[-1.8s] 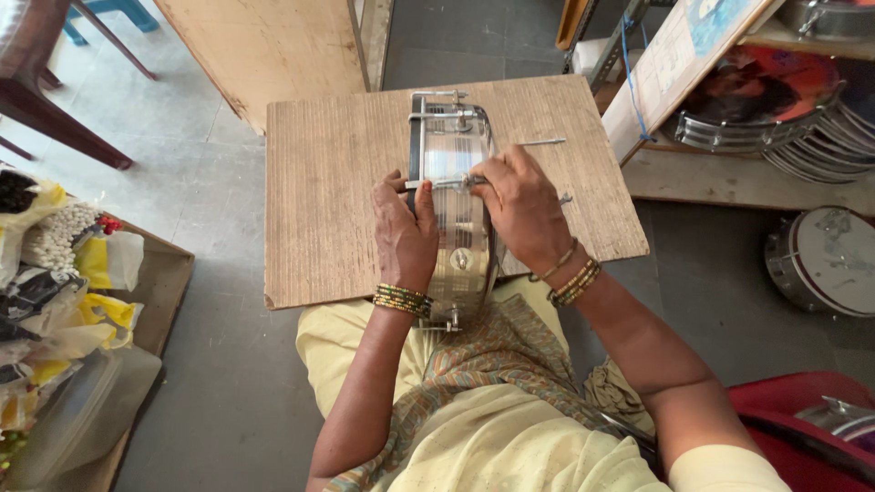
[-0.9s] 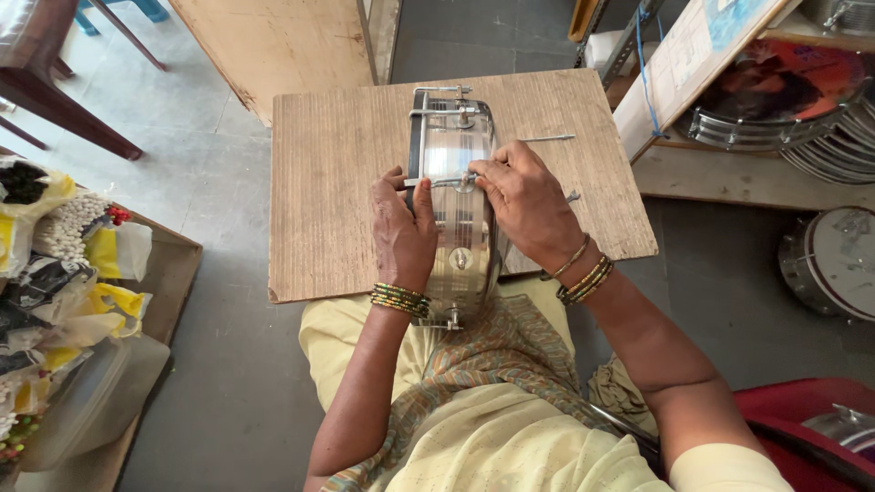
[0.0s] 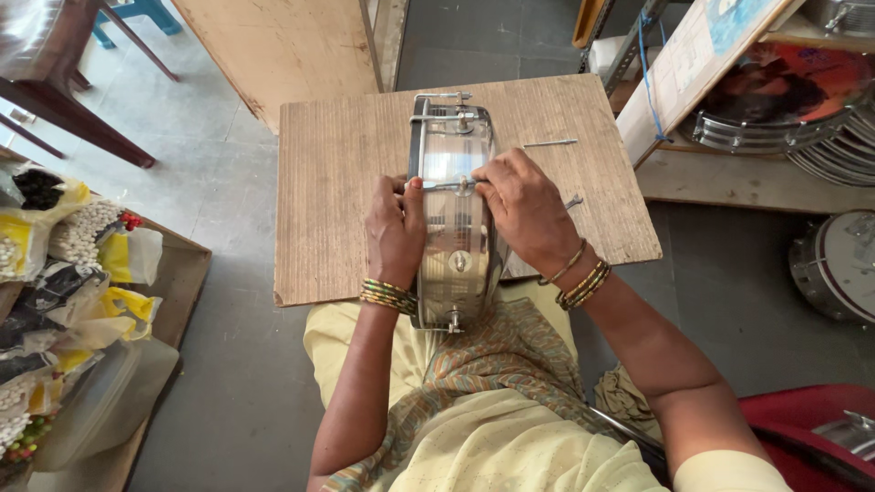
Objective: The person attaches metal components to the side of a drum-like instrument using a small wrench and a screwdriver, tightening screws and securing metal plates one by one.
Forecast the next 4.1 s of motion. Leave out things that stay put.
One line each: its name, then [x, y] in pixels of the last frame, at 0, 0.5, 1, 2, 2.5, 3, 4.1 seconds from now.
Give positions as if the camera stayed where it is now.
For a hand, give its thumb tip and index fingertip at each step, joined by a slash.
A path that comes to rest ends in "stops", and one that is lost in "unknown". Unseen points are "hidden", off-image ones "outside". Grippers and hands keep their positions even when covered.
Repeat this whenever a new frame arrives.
hooked metal tension rod: [442, 186] [405, 198] [353, 212] [522, 174] [531, 209] [513, 212] [513, 212]
small metal nut: [476, 182] [467, 189] hidden hidden hidden [553, 203] [553, 203]
left hand: [417, 182]/[408, 191] [412, 182]/[408, 190] [398, 180]/[393, 186] [449, 146]/[430, 142] stops
right hand: [479, 192]/[479, 175] [467, 196]/[467, 178] [443, 185]/[442, 167] [566, 179]/[564, 183] [557, 204]/[566, 187] [545, 251]/[551, 231] [542, 227]/[546, 224]

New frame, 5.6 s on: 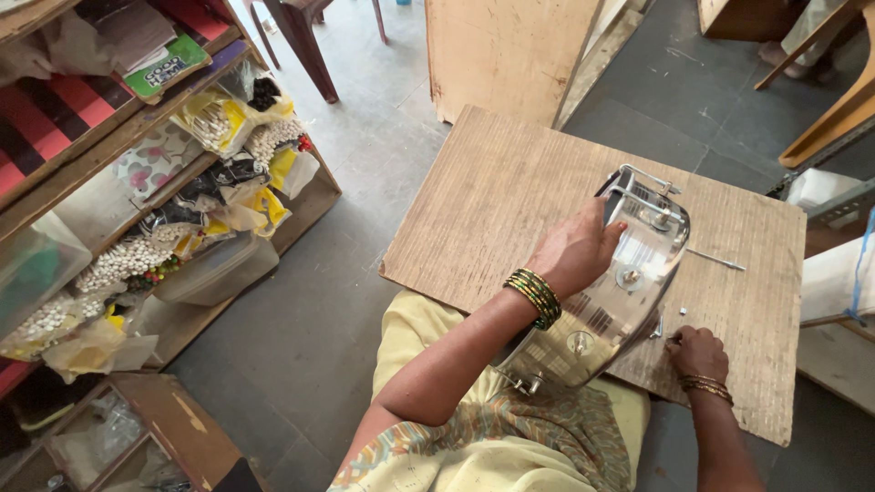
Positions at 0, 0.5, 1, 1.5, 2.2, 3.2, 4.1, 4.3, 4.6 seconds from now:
chrome snare drum: [599, 282] [592, 289] [588, 298] [581, 301] [582, 294] [586, 276] [591, 242] [603, 240] [614, 251]
small steel wrench: [675, 339] hidden hidden hidden hidden [725, 297] [650, 182] [654, 173] [681, 199]
left hand: [620, 225]/[606, 207] [610, 226]/[597, 209] [570, 250]/[562, 219] [583, 251]/[590, 212] [578, 284]/[566, 271] [583, 261]/[574, 249] [599, 275]/[599, 261] [604, 273]/[609, 260] [625, 273]/[626, 262]
right hand: [665, 342]/[676, 337] [681, 347]/[687, 350] [599, 353]/[592, 360] [553, 342]/[542, 347] [573, 323]/[556, 323] [755, 267]/[751, 262] [685, 200]/[687, 196] [669, 200]/[668, 198] [687, 226]/[695, 216]

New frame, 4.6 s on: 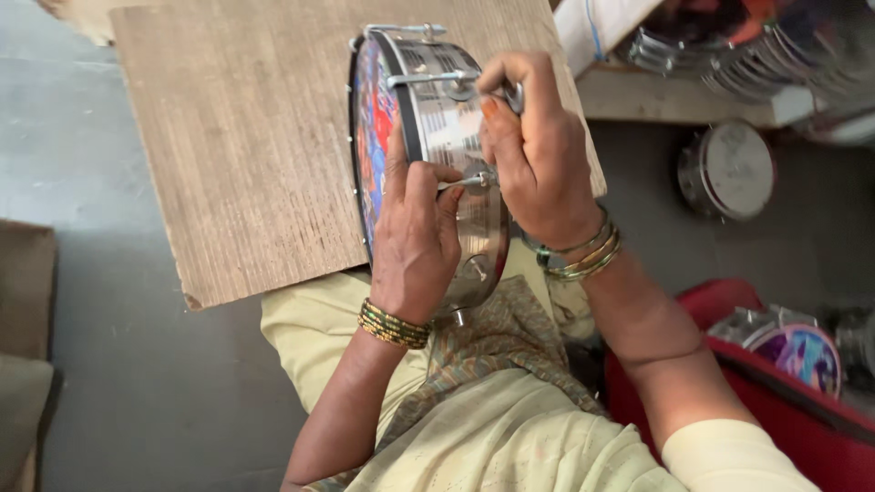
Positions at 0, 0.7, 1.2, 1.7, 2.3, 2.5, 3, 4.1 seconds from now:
chrome snare drum: [429, 171] [449, 185] [439, 195] [439, 191] [438, 193] [437, 192] [442, 192] [437, 209]
small steel wrench: [503, 123] [586, 174] [502, 126] [517, 243] [494, 123] [502, 125] [525, 130] [496, 202]
left hand: [455, 188]/[450, 177] [446, 187]/[439, 180] [447, 193]/[438, 183] [443, 184]/[434, 177] [443, 188]/[434, 181] [439, 185]/[430, 178] [439, 178]/[433, 178] [422, 186]/[415, 177]
right hand: [490, 103]/[491, 85] [618, 173]/[624, 151] [498, 73]/[490, 61] [515, 290]/[525, 305] [493, 64]/[487, 68] [503, 223]/[500, 222] [551, 71]/[540, 70] [478, 212]/[478, 200]

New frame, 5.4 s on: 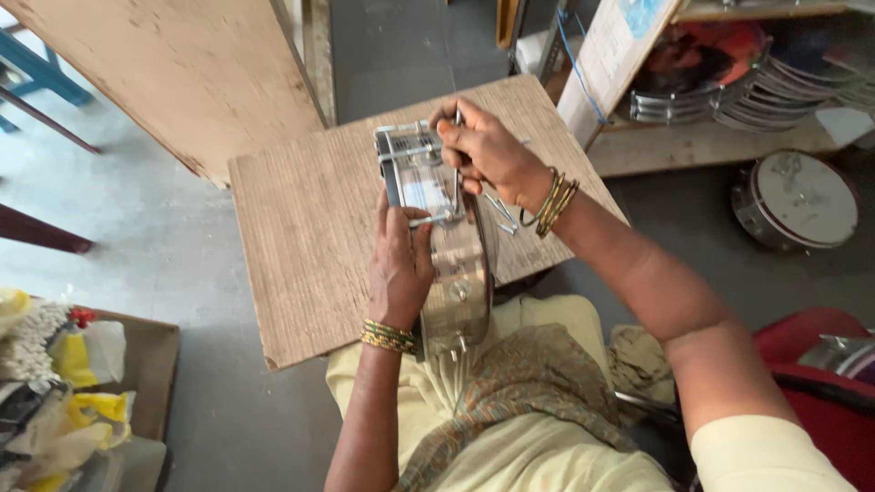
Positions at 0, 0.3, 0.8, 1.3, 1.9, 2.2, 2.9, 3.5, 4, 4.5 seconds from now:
small steel wrench: [458, 171] [457, 178] [486, 176] [529, 192] [555, 201] [563, 203] [552, 217] stops
right hand: [443, 124]/[436, 128] [435, 168]/[436, 161] [475, 165]/[471, 158] [449, 217]/[450, 216] [533, 176]/[536, 172] [551, 212]/[541, 209] [505, 167]/[503, 157] [460, 218]/[466, 205] [462, 223]/[463, 200] [464, 217]/[456, 204]

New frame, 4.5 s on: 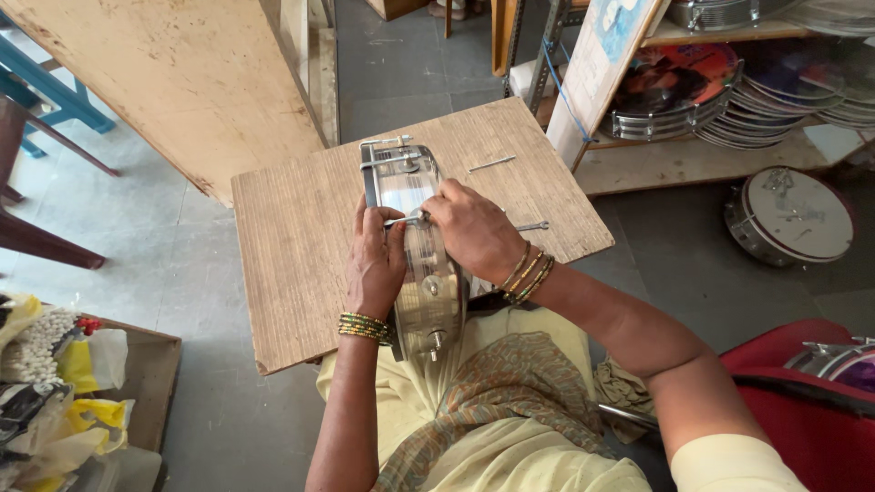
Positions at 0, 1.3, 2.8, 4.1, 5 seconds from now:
right hand: [434, 220]/[427, 209] [429, 246]/[415, 215] [412, 244]/[422, 189] [434, 224]/[424, 209] [432, 226]/[428, 212]

